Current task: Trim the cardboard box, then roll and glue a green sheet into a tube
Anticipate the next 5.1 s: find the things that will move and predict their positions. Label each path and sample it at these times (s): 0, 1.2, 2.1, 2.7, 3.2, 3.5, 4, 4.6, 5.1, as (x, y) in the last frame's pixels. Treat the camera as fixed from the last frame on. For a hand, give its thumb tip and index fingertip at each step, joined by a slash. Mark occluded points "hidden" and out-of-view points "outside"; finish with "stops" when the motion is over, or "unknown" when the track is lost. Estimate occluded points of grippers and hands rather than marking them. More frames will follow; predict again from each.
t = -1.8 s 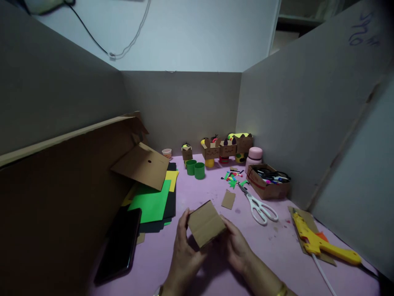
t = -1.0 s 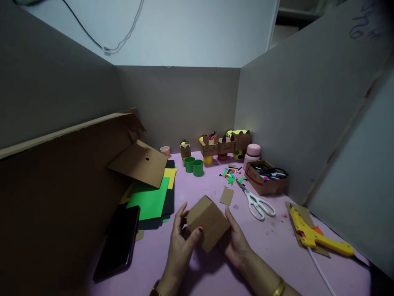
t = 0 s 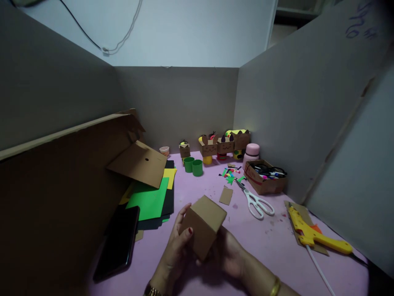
small cardboard box: (203, 226) (197, 211) (201, 210) (207, 207) (207, 214) (206, 213) (203, 216) (192, 207) (234, 191)
left hand: (192, 226)/(189, 204) (192, 228)/(182, 202) (192, 220)/(189, 206) (196, 222)/(193, 205) (197, 226)/(193, 210) (197, 223)/(193, 208) (191, 219)/(190, 206) (185, 214)/(175, 203) (182, 214)/(173, 202)
right hand: (211, 218)/(197, 231) (212, 230)/(209, 206) (214, 217)/(213, 203) (213, 221)/(219, 196) (212, 227)/(219, 198) (213, 226)/(218, 197) (212, 218)/(210, 204) (211, 218)/(211, 204) (239, 195)/(244, 185)

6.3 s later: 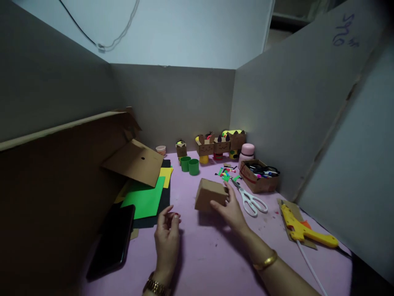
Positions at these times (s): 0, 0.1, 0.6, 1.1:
small cardboard box: (211, 196) (201, 194) (195, 190) (197, 191)
left hand: (176, 213)/(172, 207) (177, 214)/(173, 207) (183, 219)/(184, 212) (208, 238)/(212, 241)
right hand: (212, 199)/(225, 180) (201, 199)/(213, 177) (199, 196)/(206, 175) (210, 217)/(212, 202)

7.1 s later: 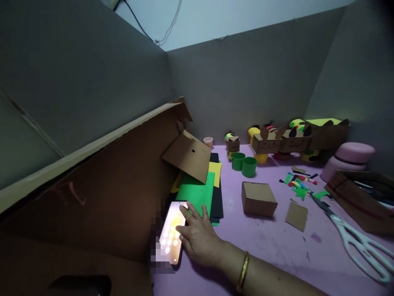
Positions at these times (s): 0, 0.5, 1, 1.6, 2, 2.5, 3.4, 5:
right hand: (180, 240)/(176, 237) (177, 237)/(175, 235) (227, 225)/(216, 212) (311, 245)/(306, 225) (305, 244)/(300, 225) (300, 242)/(293, 224) (297, 241)/(287, 226) (293, 239)/(281, 227)

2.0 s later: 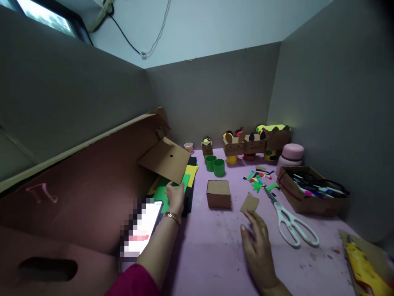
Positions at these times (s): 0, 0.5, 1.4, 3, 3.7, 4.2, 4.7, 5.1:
flat cardboard piece with a hole: (166, 160) (166, 160) (166, 160) hidden (156, 161) (149, 160) stops
left hand: (182, 181)/(176, 178) (168, 203)/(163, 193) (154, 220)/(152, 200) unknown
right hand: (244, 228)/(243, 214) (241, 227)/(238, 213) (240, 227)/(235, 216) (238, 226)/(231, 218) (237, 228)/(230, 220) stops

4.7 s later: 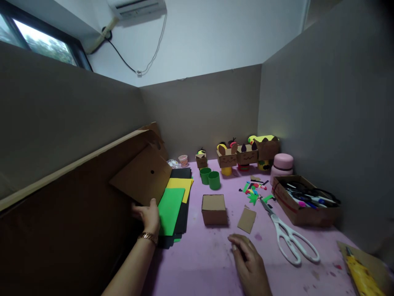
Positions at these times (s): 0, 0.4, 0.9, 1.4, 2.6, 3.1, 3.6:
green paper sheet: (169, 210) (166, 203) (166, 195) (155, 199) (235, 262) (290, 226) (288, 232)
left hand: (154, 197)/(145, 193) (177, 208)/(174, 203) (168, 201)/(166, 197) (153, 193)/(152, 192) outside outside/(226, 290) (212, 279)/(216, 247)
right hand: (235, 247)/(228, 241) (235, 246)/(228, 241) (235, 247)/(227, 243) (234, 248)/(226, 244) outside (304, 252)/(298, 241) (303, 245)/(296, 235)

